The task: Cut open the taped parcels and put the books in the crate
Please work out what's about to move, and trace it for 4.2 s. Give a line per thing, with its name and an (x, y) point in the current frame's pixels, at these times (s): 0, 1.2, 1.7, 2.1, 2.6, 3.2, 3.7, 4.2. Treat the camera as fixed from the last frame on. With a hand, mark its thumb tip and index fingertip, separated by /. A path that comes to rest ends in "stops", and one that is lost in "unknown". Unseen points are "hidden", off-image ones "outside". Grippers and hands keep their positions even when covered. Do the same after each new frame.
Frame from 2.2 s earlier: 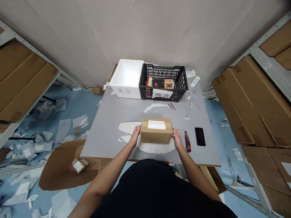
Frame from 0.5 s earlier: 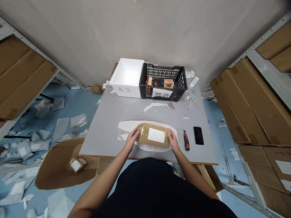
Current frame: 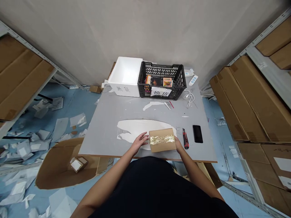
small taped cardboard parcel with white label: (162, 140) (154, 138) (158, 135) (158, 136) (156, 133) (159, 136) (157, 135) (157, 135)
left hand: (147, 137)/(147, 132) (141, 138)/(140, 134) (139, 137)/(138, 134) (146, 139)/(146, 134) (144, 139)/(144, 133) (148, 140)/(145, 133) (146, 139)/(144, 133) (146, 140)/(144, 136)
right hand: (171, 136)/(169, 135) (170, 137)/(169, 133) (168, 139)/(169, 133) (169, 136)/(167, 134) (163, 139)/(162, 133) (176, 136)/(170, 136) (171, 138)/(171, 133) (185, 141)/(186, 138)

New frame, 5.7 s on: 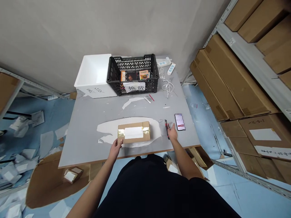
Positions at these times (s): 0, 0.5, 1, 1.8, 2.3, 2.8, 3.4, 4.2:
red and black utility knife: (167, 129) (167, 127) (167, 127) (160, 134) (150, 130) (141, 127) (123, 135) (123, 133)
right hand: (170, 128)/(175, 124) (168, 133)/(170, 128) (167, 132)/(169, 127) (159, 134)/(161, 133) (149, 131)/(152, 128) (144, 133)/(144, 125) (130, 136)/(123, 132) (129, 133)/(122, 132)

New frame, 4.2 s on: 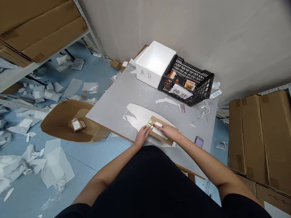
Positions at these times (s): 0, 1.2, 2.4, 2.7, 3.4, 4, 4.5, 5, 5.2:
red and black utility knife: (159, 127) (164, 130) (185, 144) (188, 146) (189, 150) (181, 141) (182, 148) stops
left hand: (149, 132)/(150, 128) (149, 132)/(150, 128) (150, 132)/(150, 128) (150, 132)/(150, 128) (150, 132)/(151, 127) (154, 137)/(163, 127) (158, 139)/(168, 127) (160, 139)/(167, 129) (160, 139)/(167, 129)
right hand: (162, 131)/(155, 125) (169, 134)/(161, 129) (191, 148)/(181, 142) (193, 151)/(184, 144) (189, 155)/(189, 146) (182, 143)/(183, 137) (182, 151)/(183, 144) stops

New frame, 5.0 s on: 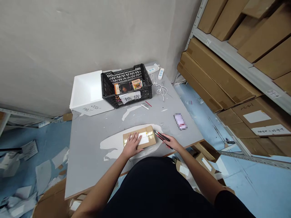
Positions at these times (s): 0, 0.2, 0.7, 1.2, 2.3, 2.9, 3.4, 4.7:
red and black utility knife: (163, 139) (164, 139) (164, 140) (164, 142) (168, 144) (164, 142) (163, 143) (161, 137)
right hand: (164, 141)/(161, 133) (164, 142)/(162, 134) (166, 145)/(162, 136) (165, 147)/(162, 138) (169, 149)/(166, 140) (164, 146)/(162, 137) (166, 148)/(162, 139) (158, 138)/(159, 137)

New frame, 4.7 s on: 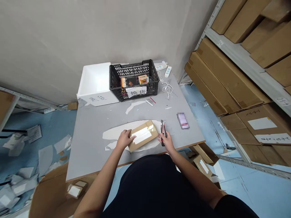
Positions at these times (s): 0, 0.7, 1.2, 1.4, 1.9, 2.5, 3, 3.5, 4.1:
red and black utility knife: (163, 133) (154, 124) (157, 123) (158, 122) (165, 132) (164, 134) (165, 134) (166, 135) (167, 139)
left hand: (135, 136)/(132, 130) (132, 132)/(127, 124) (132, 134)/(128, 126) (133, 140)/(126, 132) (142, 143)/(141, 130) (146, 147)/(145, 132) (146, 146)/(146, 132) stops
right hand: (161, 133)/(162, 133) (152, 126)/(154, 125) unknown

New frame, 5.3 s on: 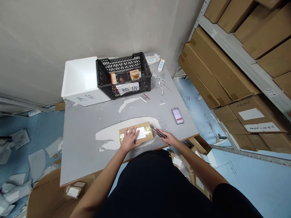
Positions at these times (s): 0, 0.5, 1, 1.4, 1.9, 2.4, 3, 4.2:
red and black utility knife: (160, 133) (158, 135) (158, 145) (163, 141) (163, 126) (159, 123) (151, 126) (151, 126)
left hand: (140, 144)/(140, 131) (141, 144)/(140, 131) (141, 144)/(140, 131) (141, 145)/(140, 131) (131, 138)/(129, 131) (126, 138)/(118, 132) (119, 136)/(120, 134) (124, 136)/(123, 133)
right hand: (161, 139)/(158, 129) (162, 141)/(157, 131) (161, 149)/(158, 139) (169, 144)/(164, 136) (165, 130)/(167, 124) (162, 126)/(165, 122) (154, 127)/(152, 122) (148, 129)/(148, 125)

